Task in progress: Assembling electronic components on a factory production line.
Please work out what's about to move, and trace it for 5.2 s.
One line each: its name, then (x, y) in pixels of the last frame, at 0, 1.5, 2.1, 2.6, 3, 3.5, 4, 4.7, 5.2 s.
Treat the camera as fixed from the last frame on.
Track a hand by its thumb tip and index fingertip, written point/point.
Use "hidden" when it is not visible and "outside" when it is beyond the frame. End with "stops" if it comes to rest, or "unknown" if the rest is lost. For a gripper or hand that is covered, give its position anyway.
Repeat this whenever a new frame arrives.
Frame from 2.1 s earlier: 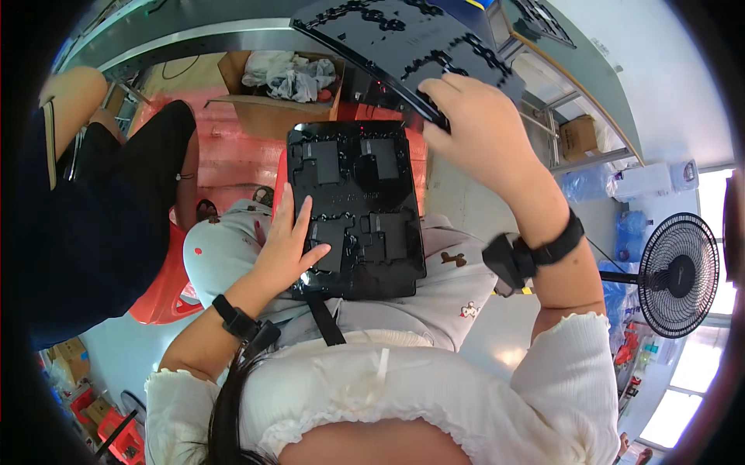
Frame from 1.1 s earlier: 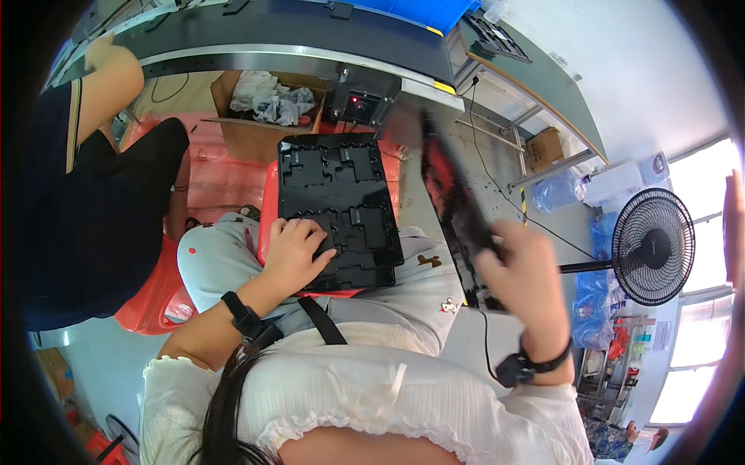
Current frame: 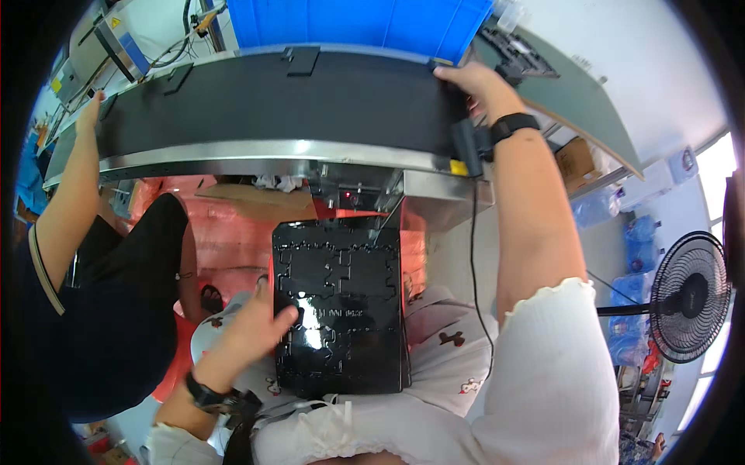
black plastic tray: (339, 307) (349, 324) (345, 311) (340, 311) (340, 311) (336, 304) (345, 307) (354, 316) (356, 313)
black plastic tray: hidden (131, 141) (131, 141) (131, 141) (131, 141) (131, 141) (131, 141) (376, 143) (452, 274)
flat black component: (442, 67) (384, 290) (376, 273) stops
flat black component: (302, 60) (320, 289) (307, 276) (307, 276) (307, 276) (307, 276) (307, 276) (307, 276) (329, 280)
flat black component: (177, 79) (177, 79) (177, 79) (476, 73) (401, 301) (368, 347) (383, 367) stops
flat black component: hidden (182, 87) (182, 87) (182, 87) (226, 207) (317, 348) (322, 373) stops
left hand: (292, 312)/(280, 281) (327, 300)/(315, 268) (307, 285)/(291, 253) (317, 64)/(319, 29) (339, 92)/(323, 64) (319, 364)/(311, 325) (303, 302)/(306, 291) (319, 311)/(303, 286) (333, 286)/(326, 268)
right hand: (431, 68)/(453, 83) (391, 278)/(388, 273) (394, 261)/(409, 259) (463, 76)/(481, 89) (405, 292)/(405, 304) (369, 349)/(394, 355) (402, 293)/(369, 303) (463, 183)/(457, 162) (512, 299)/(513, 256)

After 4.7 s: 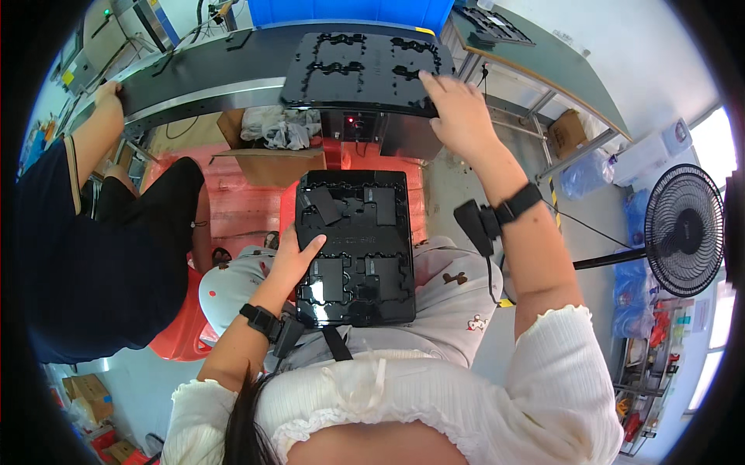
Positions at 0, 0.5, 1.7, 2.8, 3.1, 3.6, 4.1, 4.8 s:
black plastic tray: (367, 72) (413, 91) (348, 246) (357, 231) (353, 231) (350, 240) (351, 229) (351, 229)
flat black component: (239, 40) (239, 40) (239, 40) (386, 191) (379, 194) stops
flat black component: (163, 63) (163, 63) (163, 63) (349, 155) (328, 188) (324, 199) stops
flat black component: hidden hidden (318, 26) (318, 26) (318, 26) (318, 26) (318, 26) (420, 131)
flat black component: hidden hidden hidden (217, 42) (217, 42) (217, 42) (217, 42) (278, 181)
left hand: (323, 237)/(308, 220) (335, 216)/(329, 201) (312, 247)/(285, 211) (341, 187)/(346, 137) (331, 219)/(332, 187) (306, 213)/(301, 198) (288, 61)/(288, 56) (348, 64)/(335, 37)
right hand: (438, 103)/(430, 85) (479, 154)/(468, 114) (392, 51)/(398, 54) (382, 208)/(392, 215) (388, 206)/(405, 188) (395, 203)/(394, 204) (438, 34)/(449, 33) (415, 132)/(423, 154)

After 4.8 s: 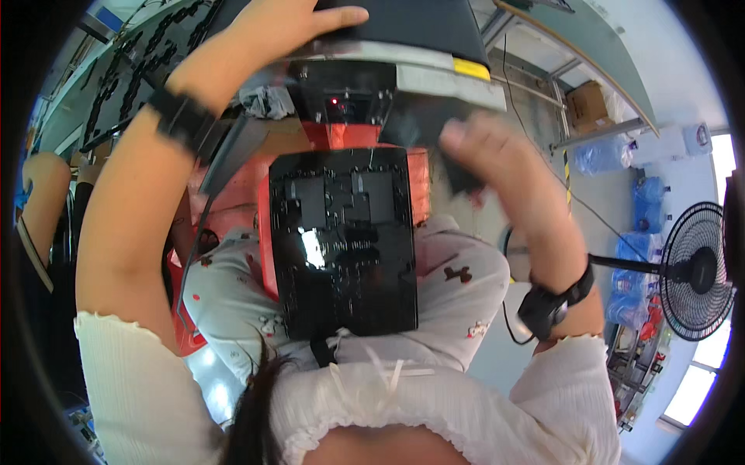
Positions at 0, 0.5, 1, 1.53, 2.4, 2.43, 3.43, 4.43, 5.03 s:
black plastic tray: (343, 242) (350, 241) (346, 263) (346, 263) hidden hidden hidden hidden hidden
black plastic tray: (145, 64) (145, 64) (145, 64) (338, 205) (348, 240) stops
flat black component: (462, 171) (386, 282) (385, 292) hidden hidden hidden hidden hidden hidden
flat black component: (242, 214) (323, 297) (320, 294) hidden hidden hidden hidden hidden hidden
flat black component: hidden hidden hidden outside outside outside (385, 111) (385, 181) (383, 195)
flat black component: hidden hidden hidden (167, 14) (167, 14) (167, 14) outside (403, 12) (320, 196)
left hand: (346, 18)/outside (329, 313)/(329, 280) (294, 191)/(289, 161) (230, 157)/(251, 149) (295, 201)/(281, 181) (295, 202)/(281, 182) outside (418, 39)/outside (315, 225)/(335, 202)
right hand: (445, 135)/(450, 162) (400, 278)/(412, 278) (387, 287)/(386, 251) (477, 254)/(463, 239) (416, 237)/(427, 231) (416, 247)/(427, 247) (399, 112)/(398, 96) (365, 247)/(373, 205) outside

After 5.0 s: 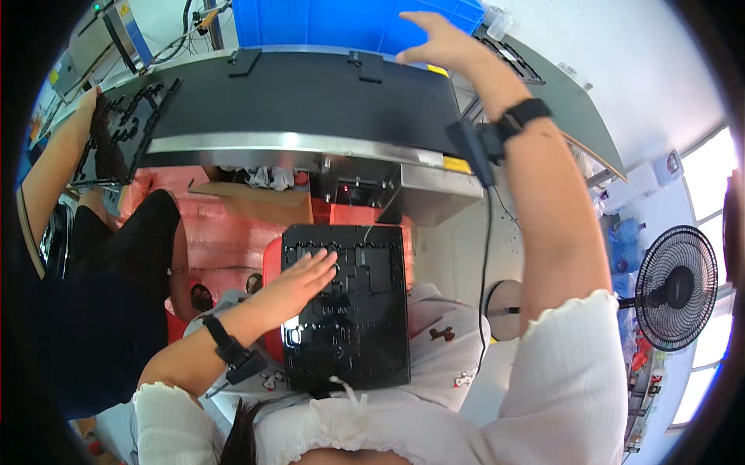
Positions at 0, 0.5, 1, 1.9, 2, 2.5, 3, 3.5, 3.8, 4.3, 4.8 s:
black plastic tray: (126, 130) (126, 130) (126, 130) (306, 112) (309, 125) (314, 324) (437, 331) (342, 304) stops
flat black component: (369, 66) (417, 98) (380, 330) (380, 340) (380, 340) (380, 340) (380, 340) hidden hidden hidden hidden
flat black component: (243, 63) (301, 60) (359, 206) (323, 342) (322, 344) (322, 344) (322, 344) hidden hidden hidden hidden
flat black component: hidden hidden hidden hidden hidden hidden hidden (356, 65) (356, 65) (448, 85) (404, 260)
flat black component: hidden hidden hidden hidden hidden hidden hidden (243, 76) (243, 76) (243, 76) (363, 64)
left hand: (315, 292)/(333, 272) (305, 75)/(305, 48) (361, 240)/(366, 172) (329, 358)/(325, 330) (329, 361)/(327, 331) (219, 324)/(240, 310) (319, 346)/(271, 296) (291, 315)/(279, 282) (293, 320)/(281, 290) (290, 285)/(255, 301) (372, 82)/(363, 52)
right hand: (398, 56)/(402, 15) (429, 99)/(427, 84) (378, 345)/(378, 323) (365, 171)/(354, 128) (372, 195)/(370, 160) (406, 303)/(433, 265) (502, 316)/(504, 289) (391, 279)/(405, 251) (478, 155)/(467, 145) (440, 77)/(453, 88) (409, 250)/(406, 259)

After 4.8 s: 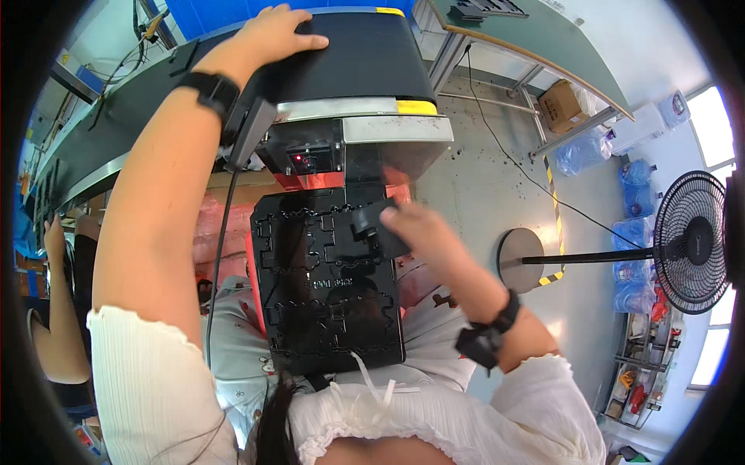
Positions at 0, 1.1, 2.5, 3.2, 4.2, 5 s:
black plastic tray: hidden (68, 186) (68, 186) (68, 186) (311, 315) (331, 288)
flat black component: (382, 227) (351, 237) (351, 237) (351, 237) hidden hidden
flat black component: (302, 27) (285, 250) (287, 246) (287, 246) hidden hidden
flat black component: (183, 58) (183, 58) (363, 305) (371, 301) hidden hidden
flat black component: (97, 113) (97, 113) hidden (300, 342) hidden hidden
left hand: (316, 41)/(304, 14) (281, 263)/(280, 231) (305, 62)/(289, 27) (315, 343)/(314, 316) (258, 303)/(258, 289) (270, 291)/(259, 268)
right hand: (384, 216)/(385, 225) (327, 21)/outside (375, 312)/(364, 292) (369, 341)/(350, 315) (343, 338)/(326, 309) (377, 269)/(392, 238)

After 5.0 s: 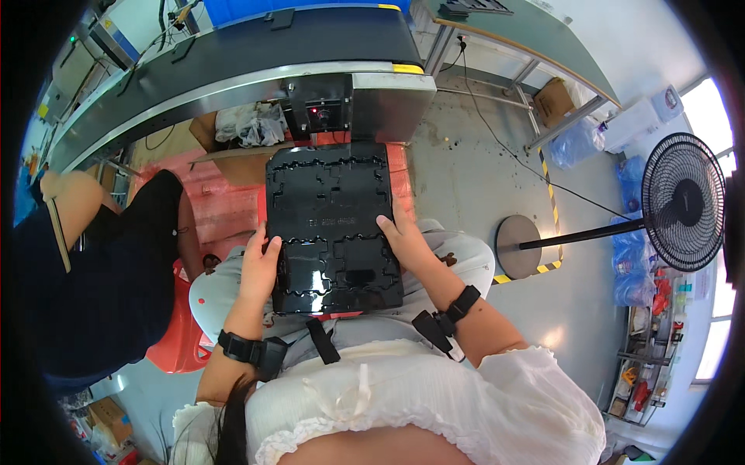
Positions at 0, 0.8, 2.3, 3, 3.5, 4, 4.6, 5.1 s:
black plastic tray: (334, 228) (329, 219) (329, 219) (328, 220) (329, 222) (311, 223) (324, 227) (324, 227)
flat black component: (281, 19) (370, 13) (354, 177) stops
flat black component: (182, 50) (252, 27) (298, 185) stops
flat black component: (125, 81) (125, 81) (125, 81) (300, 191) (309, 264) (319, 265) (319, 265) hidden
left hand: (276, 237)/(267, 219) (258, 30)/(261, 2) (282, 115)/(279, 87) (261, 248)/(241, 215) (223, 273)/(203, 253) (235, 265)/(220, 258) (252, 246)/(254, 242) (356, 274)/(381, 274)
right hand: (377, 217)/(391, 194) (372, 16)/outside outside (301, 181)/(306, 172) (314, 290)/(304, 256) (272, 148)/(270, 134) (236, 62)/(244, 51) (348, 228)/(333, 206)

